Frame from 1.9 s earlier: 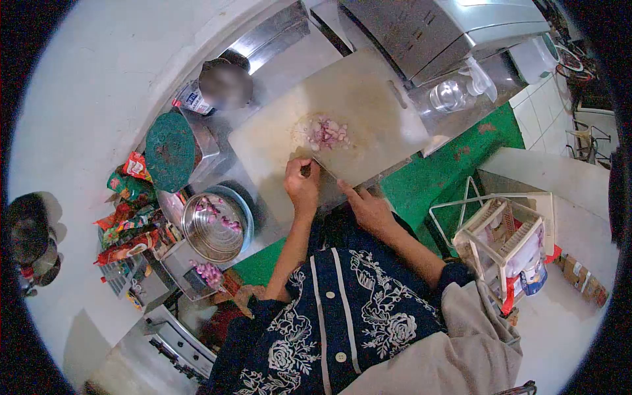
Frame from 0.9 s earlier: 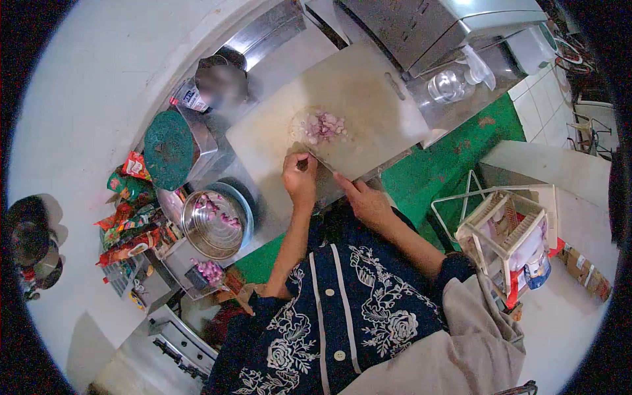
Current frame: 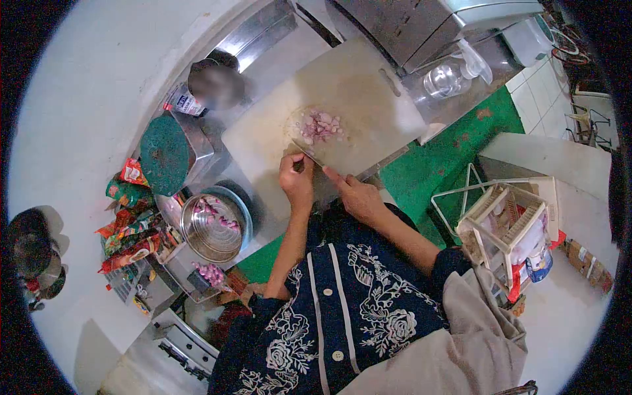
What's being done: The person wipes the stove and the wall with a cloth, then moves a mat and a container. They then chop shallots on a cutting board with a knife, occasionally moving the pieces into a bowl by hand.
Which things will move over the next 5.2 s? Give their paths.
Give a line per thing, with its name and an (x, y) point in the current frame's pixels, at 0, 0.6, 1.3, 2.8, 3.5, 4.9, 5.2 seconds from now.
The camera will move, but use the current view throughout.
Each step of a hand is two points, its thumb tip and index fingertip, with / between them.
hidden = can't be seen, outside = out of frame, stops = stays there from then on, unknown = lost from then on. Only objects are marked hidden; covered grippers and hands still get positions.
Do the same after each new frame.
kitchen knife: (314, 159) (324, 170) (331, 170) (317, 163) (330, 173) stops
right hand: (345, 193)/(330, 169) (352, 201)/(338, 178) (354, 200)/(344, 177) (346, 197)/(331, 173) (353, 202)/(344, 179) (348, 203)/(338, 181) (348, 205)/(337, 182)

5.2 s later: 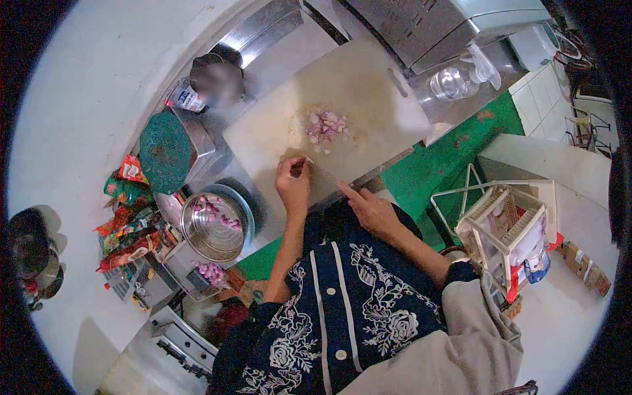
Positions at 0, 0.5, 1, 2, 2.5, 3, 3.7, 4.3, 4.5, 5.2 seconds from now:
kitchen knife: (330, 176) (326, 174) (327, 174) (322, 172) (315, 166) (327, 173) (322, 172) (317, 166) (326, 172) (325, 173)
right hand: (352, 206)/(341, 182) (355, 206)/(339, 183) (354, 206)/(342, 184) (354, 205)/(338, 182) (346, 199)/(330, 176) (355, 201)/(341, 179) (354, 205)/(335, 182) (345, 197)/(330, 175) (352, 201)/(339, 178) (351, 202)/(338, 180)

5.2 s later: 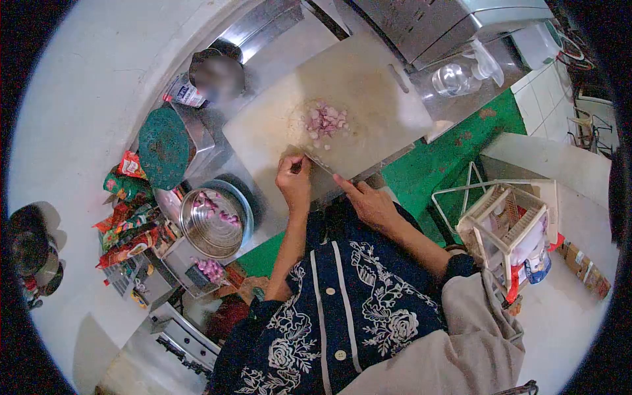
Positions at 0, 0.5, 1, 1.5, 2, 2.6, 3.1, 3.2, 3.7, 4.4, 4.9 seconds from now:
kitchen knife: (325, 169) (322, 168) (314, 159) (323, 169) (321, 168) (313, 159) (326, 164) (325, 164) (322, 168) (315, 160) (324, 170)
right hand: (351, 199)/(339, 177) (352, 199)/(337, 177) (345, 193)/(328, 170) (352, 201)/(338, 179) (352, 198)/(336, 176) (346, 192)/(328, 167) (351, 192)/(338, 168) (348, 191)/(336, 167) (352, 199)/(336, 177) (348, 193)/(331, 169) (355, 199)/(338, 178)

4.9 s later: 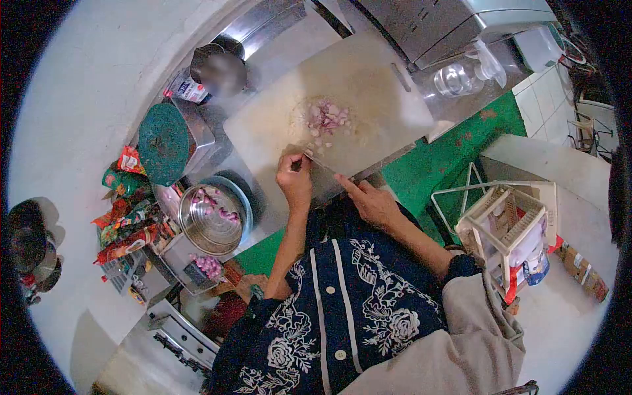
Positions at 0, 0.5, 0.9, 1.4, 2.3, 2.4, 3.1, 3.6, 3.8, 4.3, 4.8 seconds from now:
kitchen knife: (325, 168) (322, 165) (312, 155) (327, 165) (325, 167) (326, 167) (318, 158) (323, 166) (322, 164) (310, 154) (318, 156)
right hand: (356, 198)/(339, 175) (353, 197)/(337, 174) (346, 188)/(327, 164) (358, 194)/(340, 170) (358, 198)/(340, 175) (358, 198)/(340, 176) (349, 189)/(333, 164) (354, 197)/(338, 175) (353, 196)/(337, 173) (344, 185)/(326, 163) (349, 186)/(334, 162)

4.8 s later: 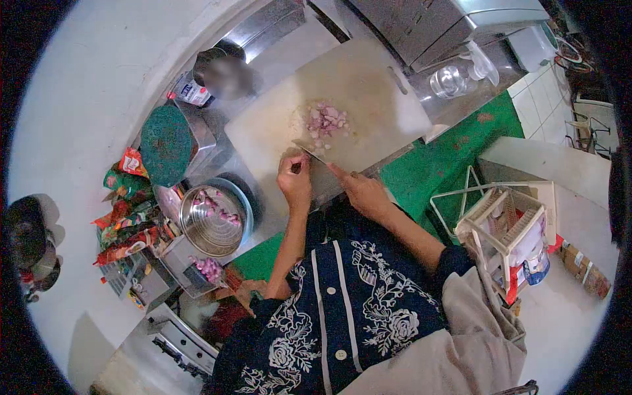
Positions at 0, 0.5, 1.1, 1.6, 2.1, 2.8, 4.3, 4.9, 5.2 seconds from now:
kitchen knife: (317, 158) (326, 170) (320, 166) (326, 167) (332, 149) (328, 153) (331, 168) (341, 171) (334, 171)
left hand: (306, 156)/(303, 160) (304, 157)/(301, 159) (305, 159)/(302, 159) (305, 157)/(302, 160) (307, 157)/(303, 159) (307, 158)/(302, 158) (317, 163)/(312, 164) stops
right hand: (349, 187)/(333, 164) (356, 200)/(340, 178) (352, 196)/(335, 174) (360, 195)/(341, 175) (359, 181)/(342, 154) (355, 180)/(342, 158) (369, 195)/(347, 173) (374, 196)/(355, 174) (369, 198)/(349, 175)

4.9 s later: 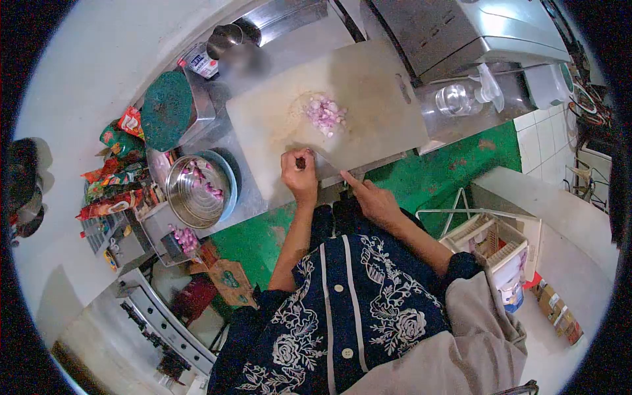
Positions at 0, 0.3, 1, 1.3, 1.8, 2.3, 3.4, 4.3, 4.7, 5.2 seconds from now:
kitchen knife: (331, 166) (324, 165) (322, 160) (331, 164) (324, 165) (327, 164) (319, 159) (325, 165) (316, 157) (329, 162)
right hand: (359, 196)/(344, 171) (353, 197)/(338, 171) (354, 190)/(337, 167) (356, 194)/(344, 170) (355, 195)/(339, 172) (361, 194)/(342, 170) (351, 188)/(332, 164) (355, 194)/(341, 172) (347, 187)/(330, 164) (353, 191)/(343, 167)

